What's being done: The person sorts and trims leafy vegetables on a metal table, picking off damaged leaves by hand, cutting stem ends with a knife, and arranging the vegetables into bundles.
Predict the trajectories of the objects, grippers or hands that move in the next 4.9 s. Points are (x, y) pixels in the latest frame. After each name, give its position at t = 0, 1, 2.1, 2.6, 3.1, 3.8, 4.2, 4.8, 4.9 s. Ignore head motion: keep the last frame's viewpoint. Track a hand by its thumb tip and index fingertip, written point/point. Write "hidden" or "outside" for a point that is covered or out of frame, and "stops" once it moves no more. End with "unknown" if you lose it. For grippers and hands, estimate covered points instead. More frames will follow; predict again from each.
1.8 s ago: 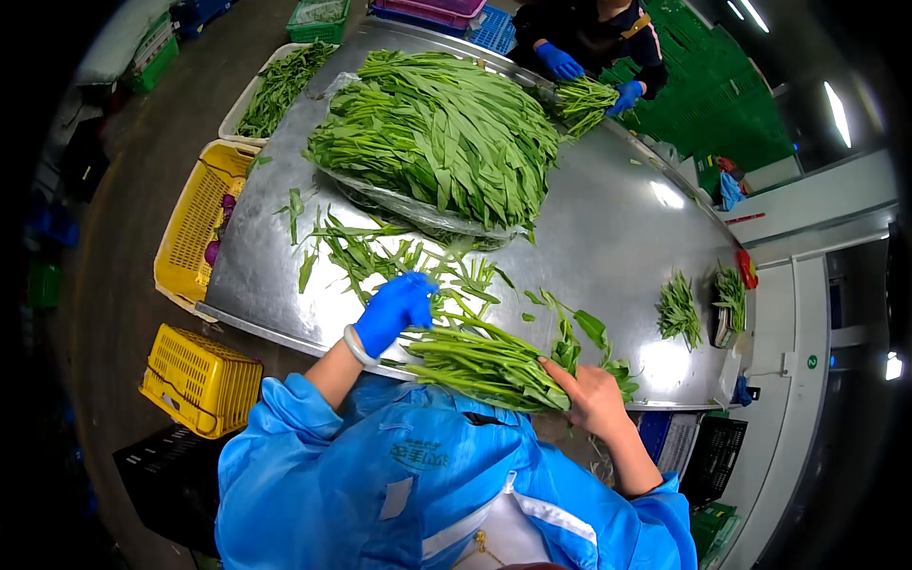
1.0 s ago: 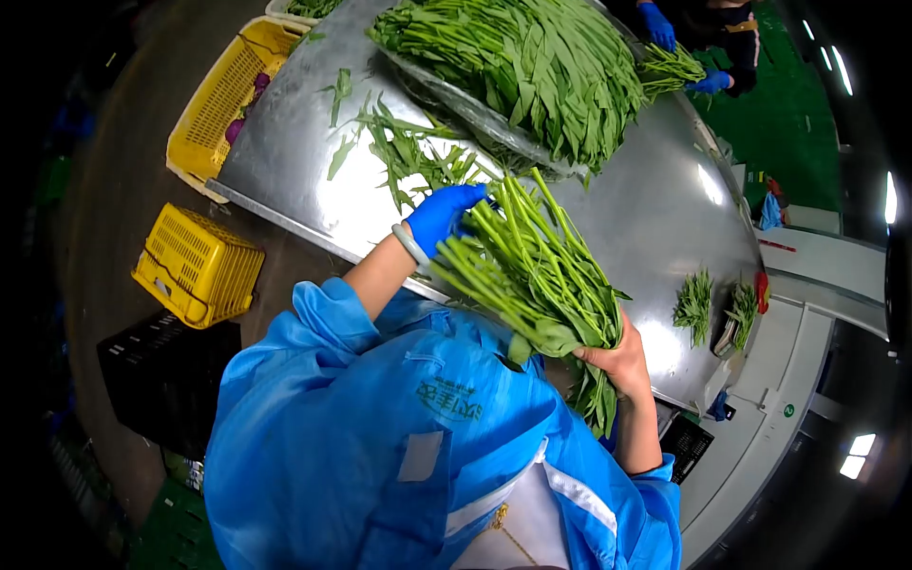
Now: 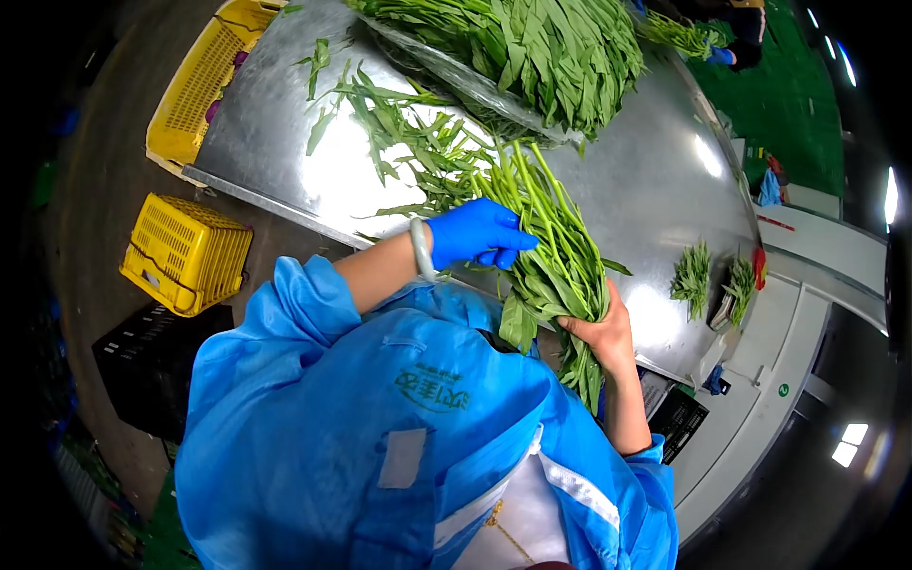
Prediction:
bunch of water spinach: (553, 256) (530, 247) (546, 261) (576, 265) (555, 232) (460, 189) (519, 225) (642, 310) (653, 307)
left hand: (538, 238)/(511, 251) (431, 121)/(436, 128) (453, 120)/(457, 116) (406, 130)/(402, 112) (463, 198)/(520, 198) (455, 120)/(497, 101) (542, 196)/(553, 192) (664, 299)/(658, 293) (673, 302)/(666, 298)
right hand: (561, 321)/(584, 274) (560, 311)/(566, 273) (577, 324)/(580, 286) (594, 319)/(595, 285) (565, 296)/(575, 256) (553, 252)/(574, 221) (594, 229)/(604, 223) (696, 323)/(687, 318) (704, 341)/(700, 333)

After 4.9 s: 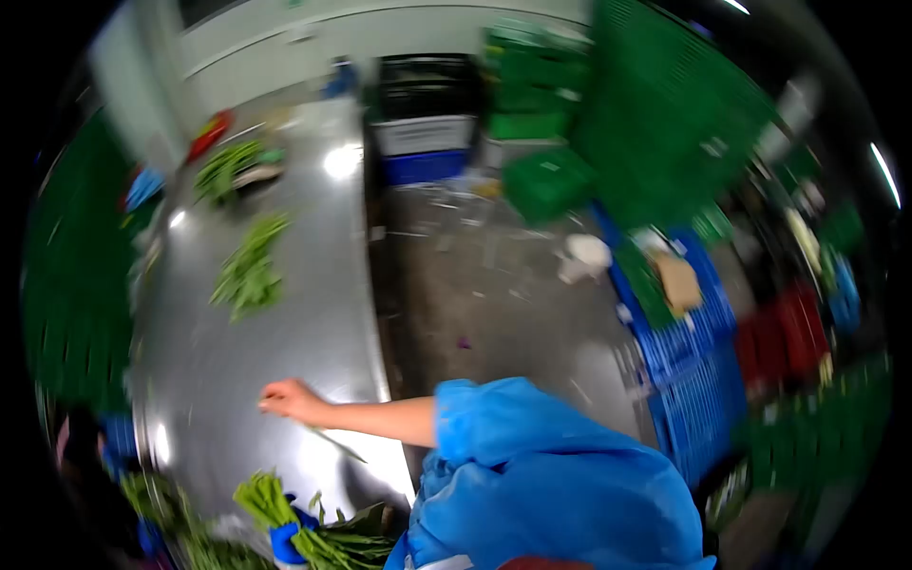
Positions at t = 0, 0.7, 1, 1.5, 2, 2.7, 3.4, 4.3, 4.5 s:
bunch of water spinach: (314, 530) (345, 475) (344, 484) (341, 484) (344, 484) (342, 482) (261, 396) (311, 500) (324, 490)
left hand: (293, 529)/(291, 498) (368, 507)/(379, 491) (352, 523)/(338, 499) (370, 510)/(380, 498) (366, 513)/(385, 505) (370, 521)/(377, 511) (323, 546)/(322, 530) (362, 521)/(362, 508) (367, 503)/(368, 491)
right hand: (262, 404)/(263, 408) (385, 528)/(382, 525) (362, 529)/(354, 521) (382, 530)/(378, 515) (372, 514)/(373, 514) (369, 515)/(373, 510) (306, 463)/(297, 454) (363, 514)/(361, 511) (371, 489)/(372, 488)

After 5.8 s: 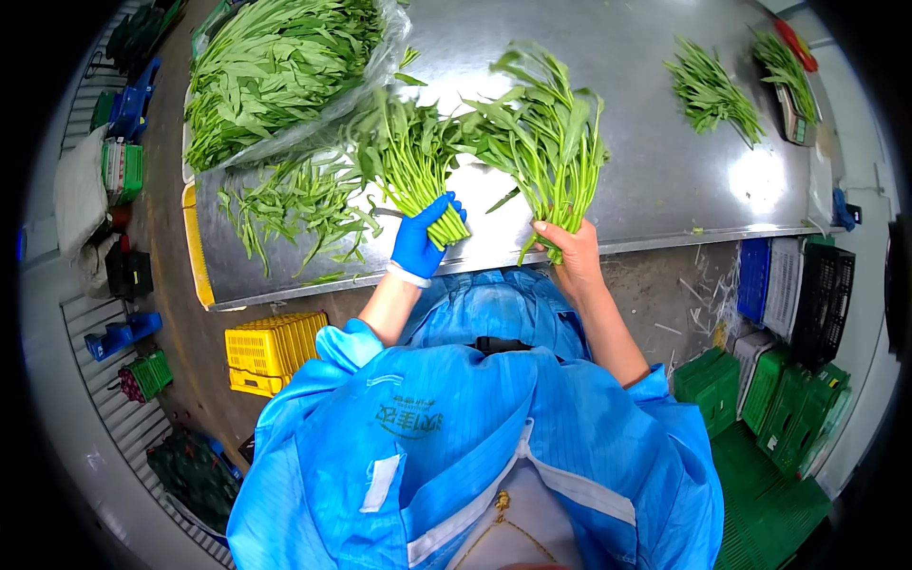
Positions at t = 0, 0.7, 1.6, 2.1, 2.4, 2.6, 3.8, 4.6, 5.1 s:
bunch of water spinach: (492, 157) (495, 165) (486, 150) (480, 146) (415, 131) (475, 160) (394, 145) (467, 94) (688, 89)
left hand: (438, 202)/(445, 193) (491, 215)/(492, 204) (491, 212)/(490, 200) (468, 215)/(463, 199) (444, 192)/(449, 177) (465, 215)/(475, 212) (442, 204)/(451, 196) (531, 184)/(531, 184) (591, 165)/(591, 166)
right hand: (538, 225)/(543, 214) (510, 230)/(516, 218) (508, 199)/(507, 193) (560, 180)/(556, 180) (551, 174)/(549, 171) (495, 209)/(500, 210) (522, 181)/(519, 177) (565, 222)/(547, 152) (762, 168)/(738, 132)

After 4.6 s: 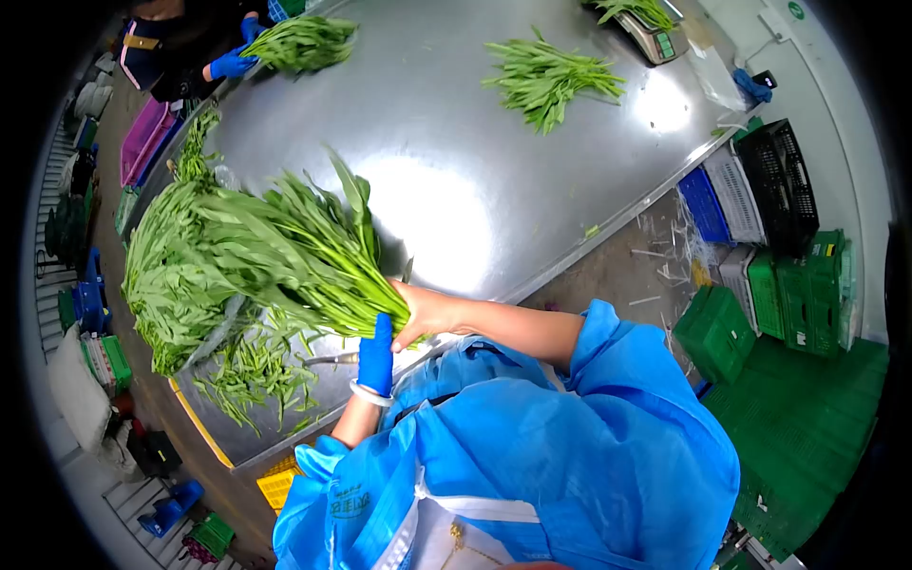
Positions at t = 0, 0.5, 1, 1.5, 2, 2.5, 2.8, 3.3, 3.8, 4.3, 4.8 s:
bunch of water spinach: (306, 256) (501, 109) (563, 103) (550, 97) stops
bunch of water spinach: hidden hidden hidden hidden hidden hidden hidden (122, 339) (139, 288) (115, 295) (115, 304)
pile of leaf trimmings: (259, 373) (259, 373) (259, 373) (259, 373) (259, 366) (269, 360) (253, 366) (220, 405) stops
left hand: (380, 317)/(387, 309) (426, 264)/(432, 260) (420, 259)/(424, 257) (417, 274)/(413, 254) (310, 322)/(307, 310) (252, 377)/(251, 370) (276, 391)/(261, 375) (221, 411)/(206, 406) (215, 404)/(202, 401) (182, 413)/(173, 413) (116, 308)/(117, 297)
right hand: (397, 355)/(368, 294) (613, 141)/(571, 117) (647, 104)/(623, 95) (621, 120)/(615, 112) (515, 268)/(511, 264) (373, 367)/(364, 362) (282, 384)/(275, 382) (132, 343)/(121, 337) (138, 303)/(126, 291) (105, 299)/(103, 281) (108, 305)/(105, 292)

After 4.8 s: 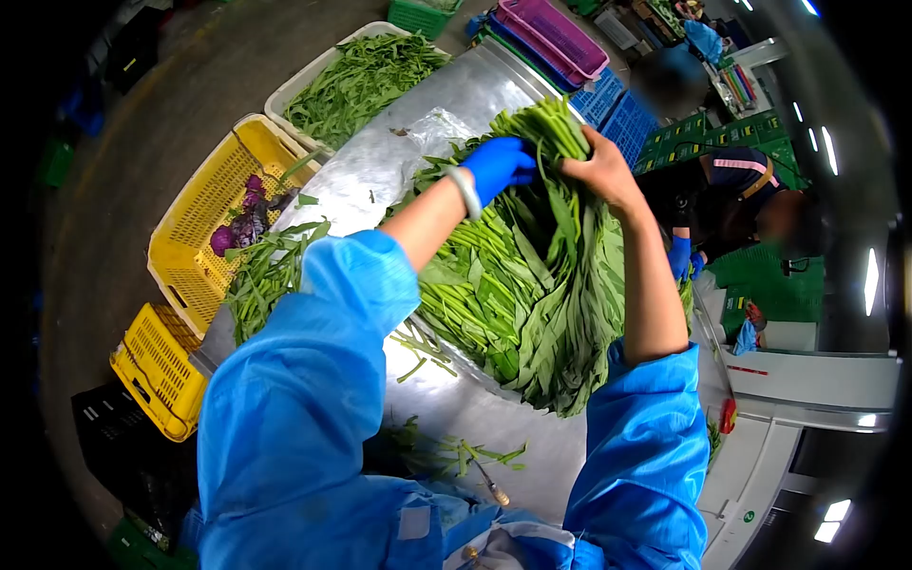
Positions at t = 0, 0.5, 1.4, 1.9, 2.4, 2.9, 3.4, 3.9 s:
bunch of water spinach: (573, 199) (666, 224) (598, 505) (542, 520) (471, 549) (490, 532) (474, 542) (551, 567)
small curved knife: (489, 482) (489, 482) (489, 482) (487, 479) (485, 476) (506, 503) (489, 488) (527, 492)
left hand: (530, 157)/(541, 156) (532, 180)/(540, 163) (624, 496)/(629, 469) (553, 525)/(559, 485) (491, 537)/(492, 512) (506, 525)/(510, 511) (494, 513)/(494, 499) (545, 549)/(549, 535)
right hand: (563, 163)/(566, 136) (699, 203)/(717, 179) (571, 503)/(650, 468) (505, 533)/(511, 505) (497, 499)/(508, 486) (524, 533)/(531, 525) (503, 509)/(501, 499) (559, 518)/(538, 500)

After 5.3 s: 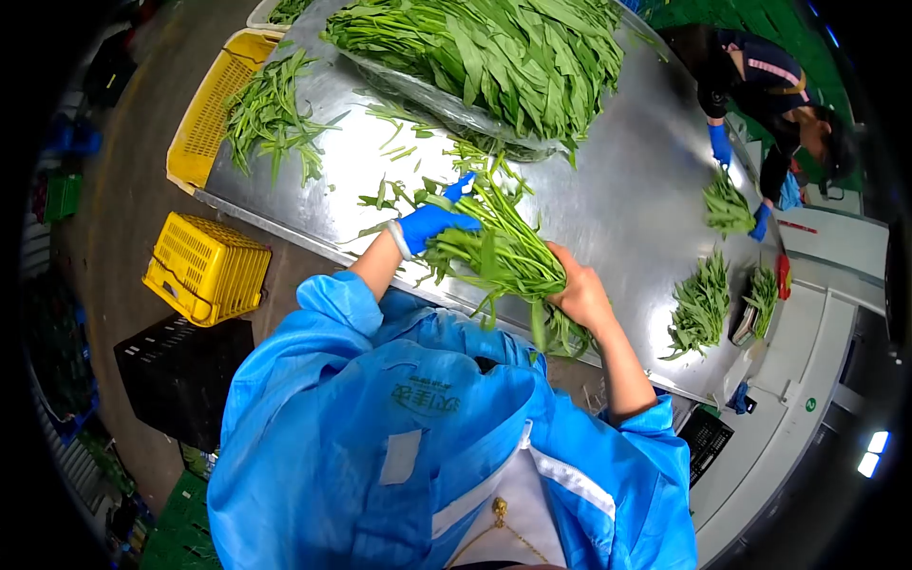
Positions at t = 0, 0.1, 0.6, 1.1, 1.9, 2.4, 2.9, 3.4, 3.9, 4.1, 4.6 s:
bunch of water spinach: (506, 256) (512, 255) (518, 258) (518, 271) (523, 261) (521, 276) (487, 275) (506, 276) (509, 280) (519, 277) (535, 280)
left hand: (478, 222)/(481, 185) (483, 223)/(493, 203) (456, 170)/(459, 155) (507, 216)/(509, 210) (463, 183)/(457, 199) (515, 276)/(516, 268) (451, 213)/(476, 208) (483, 250)/(498, 231) (503, 258)/(510, 240) (488, 225)/(493, 213) (438, 152)/(443, 142)
right hand: (552, 295)/(549, 244) (564, 296)/(560, 240) (589, 318)/(576, 259) (594, 313)/(569, 263) (579, 321)/(585, 261) (567, 331)/(569, 275) (553, 335)/(553, 276) (559, 335)/(562, 276) (556, 337)/(564, 281) (564, 338)/(575, 282) (568, 344)/(575, 287)

